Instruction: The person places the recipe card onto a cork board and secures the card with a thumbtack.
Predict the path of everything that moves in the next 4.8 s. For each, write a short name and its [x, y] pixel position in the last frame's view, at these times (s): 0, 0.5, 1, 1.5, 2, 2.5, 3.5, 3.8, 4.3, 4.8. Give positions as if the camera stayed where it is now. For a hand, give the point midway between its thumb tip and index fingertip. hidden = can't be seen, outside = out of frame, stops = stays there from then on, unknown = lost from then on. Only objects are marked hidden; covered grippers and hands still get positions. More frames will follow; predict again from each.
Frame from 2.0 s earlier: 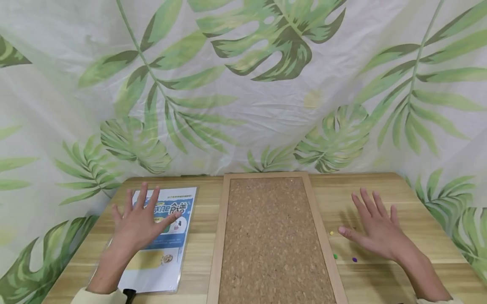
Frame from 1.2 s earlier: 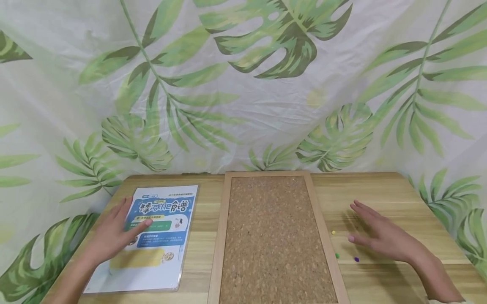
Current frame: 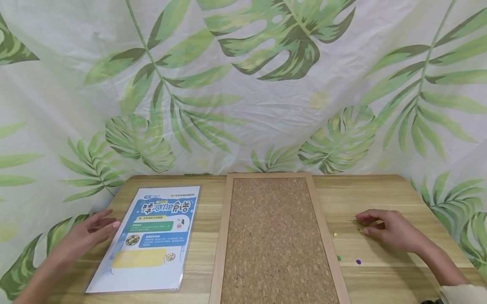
laminated recipe card: [152, 236] [152, 236] [152, 236] [153, 236] [156, 236] [163, 239] [162, 240] [160, 229] [189, 221] [214, 223]
small silver thumbtack: [360, 231] [358, 228] [357, 228] [355, 229] [355, 228] [357, 226] [352, 229] [347, 228] [338, 225] [332, 222]
left hand: [107, 215] [104, 219] [112, 224] [114, 226] [114, 223] [120, 226] [114, 229] [111, 224] [141, 216] [170, 215]
right hand: [347, 224] [346, 226] [344, 226] [343, 228] [343, 229] [347, 225] [340, 227] [336, 227] [327, 224] [321, 221]

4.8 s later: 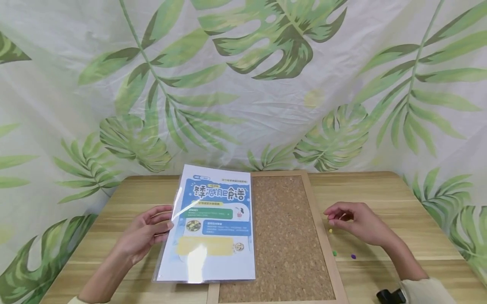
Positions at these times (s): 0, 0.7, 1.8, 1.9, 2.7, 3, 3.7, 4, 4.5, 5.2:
laminated recipe card: [212, 222] [238, 226] [270, 228] stops
small silver thumbtack: [327, 218] [315, 215] [297, 211] [293, 211] [270, 204] [263, 203] [256, 202] [259, 197] [257, 192] [252, 192]
left hand: [167, 214] [193, 215] [225, 220] [226, 220] [225, 223] stops
right hand: [317, 218] [305, 214] [287, 212] [285, 211] [261, 205] [254, 204] [247, 202] [249, 198] [249, 193] [243, 192]

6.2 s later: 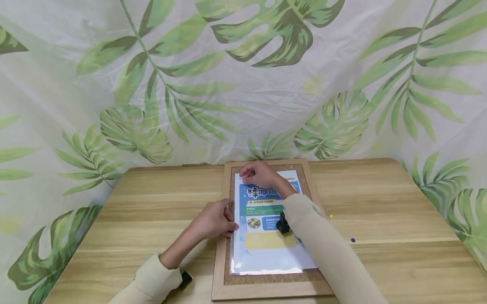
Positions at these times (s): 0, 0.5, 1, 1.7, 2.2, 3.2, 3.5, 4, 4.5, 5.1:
right hand: [233, 179] [230, 175] [228, 172] stops

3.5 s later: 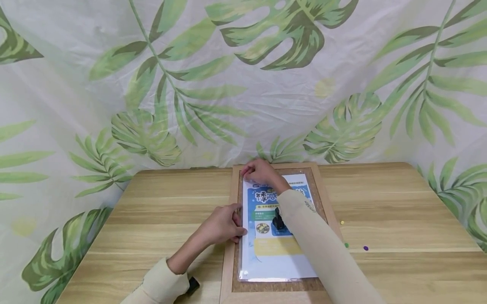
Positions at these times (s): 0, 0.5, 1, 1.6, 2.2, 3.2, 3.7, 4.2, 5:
right hand: [235, 176] [235, 175] [236, 174] [237, 173] [256, 177] [279, 191] [292, 196] [307, 200] [326, 213]

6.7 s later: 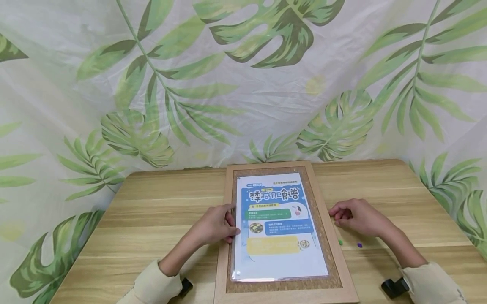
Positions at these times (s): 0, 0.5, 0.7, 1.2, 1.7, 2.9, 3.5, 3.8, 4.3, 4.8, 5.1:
yellow thumbtack: [334, 220] [332, 216] [325, 208] [311, 190] [308, 176] [300, 173] stops
right hand: [321, 220] [320, 215] [314, 208] [301, 190] [297, 176] [290, 172] stops

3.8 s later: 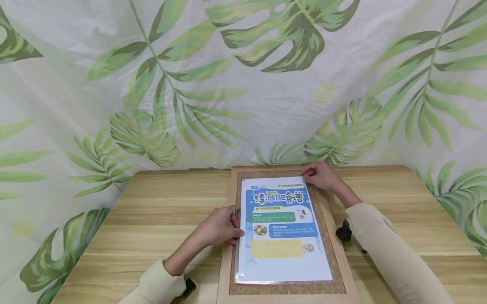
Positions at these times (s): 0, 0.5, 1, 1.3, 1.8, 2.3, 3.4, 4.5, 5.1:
right hand: [293, 176] [293, 176] [292, 176] [292, 176] [292, 176] [292, 176] [296, 179] [307, 196] [311, 208]

